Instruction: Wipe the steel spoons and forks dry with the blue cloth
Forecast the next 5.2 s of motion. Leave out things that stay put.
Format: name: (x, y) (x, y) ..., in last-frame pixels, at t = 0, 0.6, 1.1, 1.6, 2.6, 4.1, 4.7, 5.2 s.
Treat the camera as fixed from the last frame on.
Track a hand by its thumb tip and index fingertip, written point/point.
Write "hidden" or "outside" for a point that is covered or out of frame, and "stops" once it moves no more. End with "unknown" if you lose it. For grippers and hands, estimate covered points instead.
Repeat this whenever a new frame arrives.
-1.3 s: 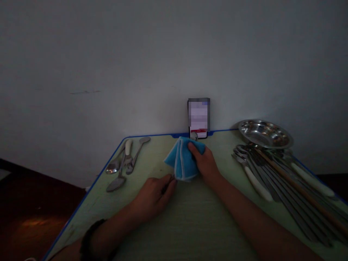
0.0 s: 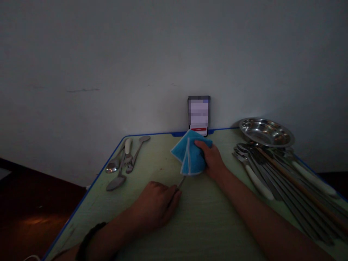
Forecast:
blue cloth: (191, 152) (190, 148) (189, 154) (192, 154) (190, 197) (193, 198) stops
slender steel spoon: (185, 175) (185, 170) (185, 169) (185, 165) (202, 150) (239, 174) (251, 177) (253, 175)
left hand: (181, 194)/(174, 203) (180, 189)/(174, 198) (176, 185)/(172, 196) (175, 180)/(171, 194) (186, 177)/(188, 186) (241, 173)/(223, 143) (256, 178)/(234, 146) (257, 176)/(237, 143)
right hand: (198, 141)/(196, 141) (198, 140)/(195, 139) (199, 139)/(202, 152) (205, 135)/(206, 152) (209, 170)/(195, 165) (253, 164)/(256, 162) (248, 163)/(253, 166) (252, 160)/(255, 165)

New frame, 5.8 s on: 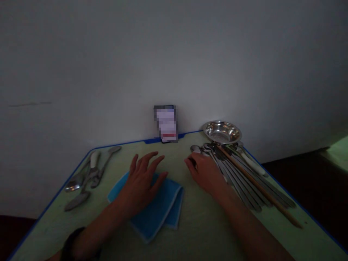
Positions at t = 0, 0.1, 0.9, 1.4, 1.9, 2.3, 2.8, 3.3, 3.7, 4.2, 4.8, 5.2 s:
blue cloth: (152, 206) (152, 206) (146, 172) (146, 173) (145, 172) (145, 173) (161, 168) (172, 171) (172, 181) (161, 180) (164, 167) (172, 161)
large-bowled steel spoon: (85, 183) (85, 183) (90, 184) (93, 184) (96, 191) (101, 188) (147, 170) (151, 168) (149, 174) (156, 181) (159, 187) (162, 187)
left hand: (164, 174)/(166, 158) (144, 180)/(147, 163) (101, 188)/(103, 173) (82, 181)/(97, 177) (94, 180)/(105, 178) (92, 178)/(103, 174) (135, 183)/(138, 186) (138, 176)/(149, 188) (146, 182)/(147, 191) (152, 199)/(156, 195) (154, 196)/(154, 204) (154, 209)/(150, 220)
right hand: (184, 162)/(185, 164) (167, 176)/(168, 170) (153, 162)/(159, 163) (153, 162)/(158, 163) (153, 162)/(158, 163) (153, 162)/(158, 164) (174, 153)/(175, 155) (181, 158)/(179, 156) (182, 159)/(177, 158) (162, 175)/(162, 172) (175, 159)/(173, 158) (180, 155)/(179, 153)

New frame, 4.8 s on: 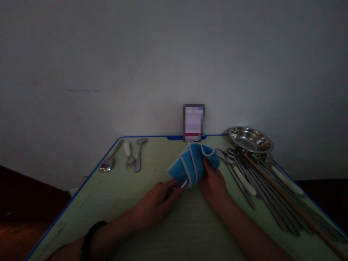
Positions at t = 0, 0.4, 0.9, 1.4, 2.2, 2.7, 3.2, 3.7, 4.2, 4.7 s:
blue cloth: (192, 164) (200, 159) (196, 164) stops
large-bowled steel spoon: (186, 182) (190, 183) (191, 187) stops
left hand: (183, 190)/(182, 199) (185, 203)/(179, 213) (185, 209)/(176, 216) stops
right hand: (205, 157)/(201, 157) (209, 154)/(207, 152) (204, 156)/(202, 154) (203, 156)/(200, 154) (202, 157)/(199, 155) stops

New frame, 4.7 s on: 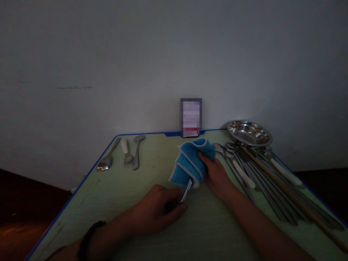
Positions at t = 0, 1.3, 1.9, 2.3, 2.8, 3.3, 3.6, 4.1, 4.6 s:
large-bowled steel spoon: (190, 183) (188, 177) (184, 176) (187, 179) (178, 171) (179, 173) (182, 175) (181, 178) (182, 182)
left hand: (184, 207)/(176, 213) (178, 197)/(169, 208) (175, 188)/(166, 203) (179, 197)/(169, 208) (170, 175)/(164, 193) (174, 180)/(168, 196) (177, 187)/(170, 201) (179, 189)/(171, 203) (180, 194)/(172, 207)

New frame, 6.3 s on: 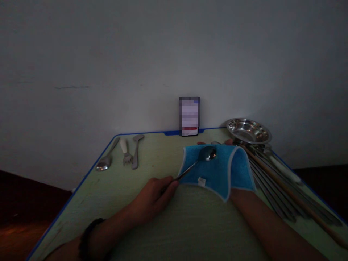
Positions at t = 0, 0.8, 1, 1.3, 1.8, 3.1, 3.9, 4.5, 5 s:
blue cloth: hidden (195, 171) (194, 171) (194, 169) (195, 172) (193, 166) (189, 171) (203, 208) (209, 207)
large-bowled steel spoon: (189, 169) (184, 176) (183, 178) (182, 179) (185, 178) (183, 177) (193, 167) (184, 183) (187, 182)
left hand: (178, 184)/(172, 198) (180, 189)/(175, 199) (180, 189)/(173, 202) (180, 189)/(173, 203) (178, 190)/(170, 205) (177, 182)/(171, 199) (183, 202)/(179, 207) (168, 168)/(173, 168) (166, 169)/(172, 165)

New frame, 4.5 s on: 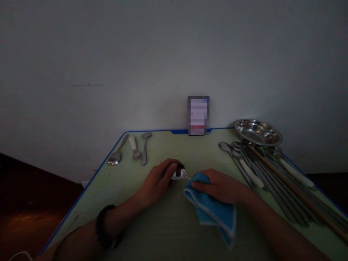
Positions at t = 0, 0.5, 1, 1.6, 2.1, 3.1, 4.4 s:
blue cloth: (212, 206) (218, 205) (221, 199) (214, 196) (222, 188) (218, 193) (199, 170)
large-bowled steel spoon: (193, 181) (196, 180) (190, 172) (190, 169) (188, 163) (199, 166) (206, 170)
left hand: (177, 165)/(181, 166) (175, 166)/(180, 162) (164, 158)/(169, 155) (176, 170)/(173, 151) (175, 164)/(168, 148) (174, 164)/(175, 150) (197, 204)/(192, 205)
right hand: (192, 185)/(202, 195) (198, 186)/(210, 194) (201, 177)/(214, 187) (195, 173)/(206, 183) (205, 171)/(217, 180) (200, 166)/(205, 177) (211, 152)/(208, 161)

